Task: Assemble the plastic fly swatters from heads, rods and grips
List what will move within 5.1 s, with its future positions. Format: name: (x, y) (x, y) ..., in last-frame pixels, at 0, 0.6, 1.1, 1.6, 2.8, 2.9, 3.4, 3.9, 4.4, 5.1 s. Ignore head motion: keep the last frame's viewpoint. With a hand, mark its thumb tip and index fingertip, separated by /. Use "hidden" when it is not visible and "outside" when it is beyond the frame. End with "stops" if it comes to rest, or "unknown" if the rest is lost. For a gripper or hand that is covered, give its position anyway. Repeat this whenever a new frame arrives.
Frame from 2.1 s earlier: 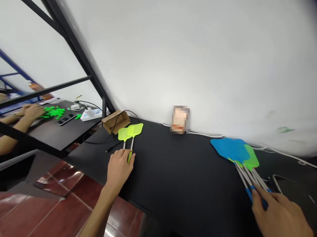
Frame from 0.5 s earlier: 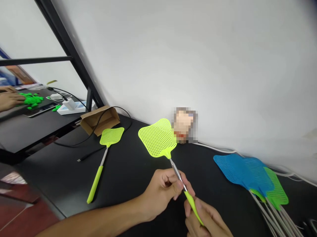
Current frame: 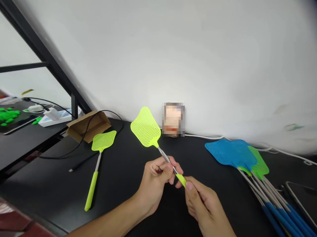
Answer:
lime green swatter head: (146, 127) (148, 112) (190, 142) (203, 158) (223, 151) (213, 156) (201, 164) (218, 153) (211, 157) (212, 159)
metal telescopic rod: (168, 161) (154, 163) (161, 193) (166, 201) (164, 192) (163, 186) (166, 184) (181, 189) (180, 188) (177, 188)
lime green handle grip: (186, 185) (195, 176) (196, 185) stops
left hand: (176, 163)/(178, 168) (150, 143)/(154, 137) (176, 163)/(182, 172) (187, 180)/(183, 197) (177, 166)/(182, 178) (169, 157)/(174, 165) (172, 162)/(177, 160) (189, 185)/(197, 178) (190, 185)/(198, 181) (189, 184)/(193, 202)
right hand: (186, 182)/(177, 191) (191, 177)/(190, 175) (203, 176)/(197, 168) (203, 181)/(196, 187) (239, 156)/(234, 154) (221, 160)/(220, 156) (210, 165)/(218, 152) (215, 168)/(214, 165) (211, 172)/(206, 173) (209, 178)/(205, 182)

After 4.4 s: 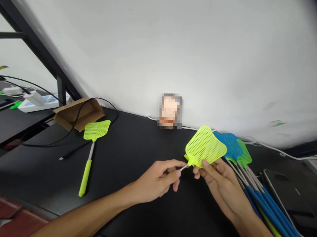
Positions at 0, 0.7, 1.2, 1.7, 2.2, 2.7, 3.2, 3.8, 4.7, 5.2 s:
lime green swatter head: (205, 147) (205, 149) (206, 160) (160, 114) (134, 123) (127, 127) (128, 128) (141, 134) (184, 134) (196, 136)
metal telescopic rod: (173, 175) (171, 175) (157, 174) (155, 162) (162, 155) (162, 150) (162, 150) (170, 160) (212, 153) (222, 157)
lime green handle grip: (192, 171) (192, 171) (192, 171) (192, 171) (192, 169) (191, 175) (192, 175) (190, 182) hidden hidden
left hand: (183, 172)/(190, 169) (183, 171)/(185, 186) (170, 173)/(183, 166) (160, 142)/(163, 148) (154, 137)/(153, 142) (150, 135)/(150, 140) (149, 136)/(150, 140) (168, 150)/(170, 156) (169, 149)/(174, 154) (92, 156)/(86, 158)
right hand: (203, 160)/(199, 161) (201, 166)/(197, 169) (193, 175)/(187, 184) (195, 163)/(194, 160) (190, 166)/(189, 164) (188, 174)/(186, 171) (189, 174)/(187, 171) (187, 180)/(183, 176) (224, 165)/(221, 166) unknown

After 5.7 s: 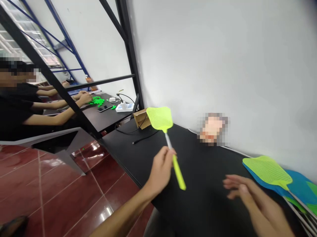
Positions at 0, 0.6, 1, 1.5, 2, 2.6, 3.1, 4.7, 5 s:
lime green swatter head: (160, 118) (198, 128) (175, 119) (186, 114) (223, 137) (241, 161) (246, 163) (241, 168) (233, 167)
metal telescopic rod: (169, 143) (211, 154) (199, 144) (195, 146) (205, 168) (202, 178) (205, 186) (184, 163) (180, 163)
lime green handle grip: (179, 173) (225, 182) (225, 176) (219, 167) (236, 171) (221, 163) stops
left hand: (173, 151)/(175, 157) (223, 162)/(222, 168) (197, 137)/(198, 143) (200, 141)/(198, 140) (218, 162)/(220, 155) (221, 169)/(223, 177) (226, 176)/(220, 182) (201, 145)/(200, 149) (198, 154)/(197, 154)
right hand: (236, 186)/(225, 178) (227, 176)/(220, 189) (227, 180)/(223, 183) (221, 171)/(218, 171) (235, 168)/(229, 167) (236, 172)/(233, 180) (241, 172)/(235, 179) (247, 177)/(255, 193) (240, 177)/(248, 185)

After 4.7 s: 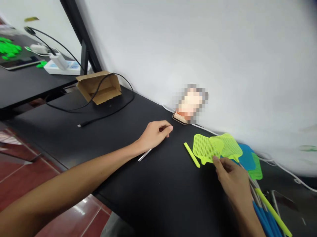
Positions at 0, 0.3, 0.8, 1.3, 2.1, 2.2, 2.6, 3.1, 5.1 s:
metal telescopic rod: (151, 149) (147, 148) (155, 152) (181, 149) (169, 132) (169, 132) (169, 133) (170, 134) (174, 136)
lime green handle grip: (192, 155) (192, 155) (192, 155) (189, 174) (189, 165) (193, 167) (195, 168) (196, 169) (188, 171)
left hand: (173, 127)/(171, 132) (169, 136)/(167, 136) (165, 138)/(158, 143) (188, 147)/(183, 151) (171, 121)/(166, 129) (170, 121)/(166, 129) (172, 123)/(167, 130) (172, 123)/(167, 131) (182, 139)/(177, 145)
right hand: (212, 157)/(215, 169) (207, 158)/(211, 164) (197, 162)/(198, 161) (184, 169)/(178, 167) (186, 164)/(186, 166) (188, 166)/(189, 165) (189, 167)/(189, 165) (190, 167)/(191, 167) unknown

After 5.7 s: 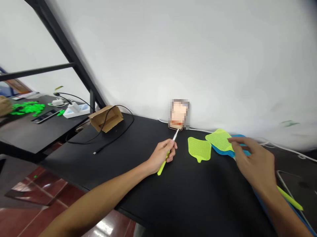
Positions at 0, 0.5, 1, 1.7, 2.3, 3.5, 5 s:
lime green swatter head: (199, 149) (199, 149) (199, 149) (199, 149) (198, 149) (199, 139) (202, 137)
metal telescopic rod: (174, 139) (189, 158) (203, 158) (216, 159) (180, 146) (180, 151) (179, 159)
lime green handle grip: (163, 165) (163, 176) (163, 179) (162, 181) (162, 174) (162, 173) (159, 176)
left hand: (175, 140)/(176, 148) (190, 159)/(186, 170) (193, 164)/(187, 175) (193, 168)/(187, 179) (180, 147)/(183, 154) (182, 151)/(185, 152) (185, 154)/(189, 157)
right hand: (233, 144)/(229, 142) (193, 153)/(187, 155) (220, 149)/(219, 153) (246, 147)/(239, 152) (200, 151)/(208, 148) (201, 145)/(202, 149) (196, 148)/(195, 155)

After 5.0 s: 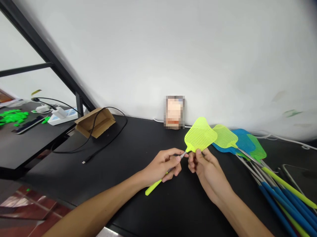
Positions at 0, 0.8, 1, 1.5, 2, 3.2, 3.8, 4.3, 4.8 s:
lime green swatter head: (224, 136) (224, 136) (224, 136) (224, 136) (224, 136) (224, 136) (224, 136) (222, 141) (218, 139)
lime green handle grip: (290, 188) (290, 188) (290, 188) (290, 188) (290, 188) (290, 188) (290, 188) outside hidden
lime green swatter head: (200, 135) (201, 135) (200, 133) (201, 138) (200, 138) (201, 143) (197, 138) stops
lime green handle grip: (156, 184) (152, 186) (152, 187) (152, 190) (152, 190) (150, 189) (158, 195) stops
left hand: (183, 156)/(188, 159) (181, 156)/(185, 156) (180, 156)/(186, 157) (183, 160)/(186, 160) (183, 161)/(185, 163) (184, 162)/(186, 171) (184, 160)/(187, 165) (184, 162)/(187, 167) (183, 163)/(187, 167)
right hand: (194, 148)/(194, 156) (204, 146)/(201, 153) (203, 146)/(199, 153) (191, 152)/(190, 152) (198, 148)/(193, 153) (195, 149)/(195, 165) (249, 173)/(277, 167) (252, 174)/(269, 176) (255, 175)/(265, 173)

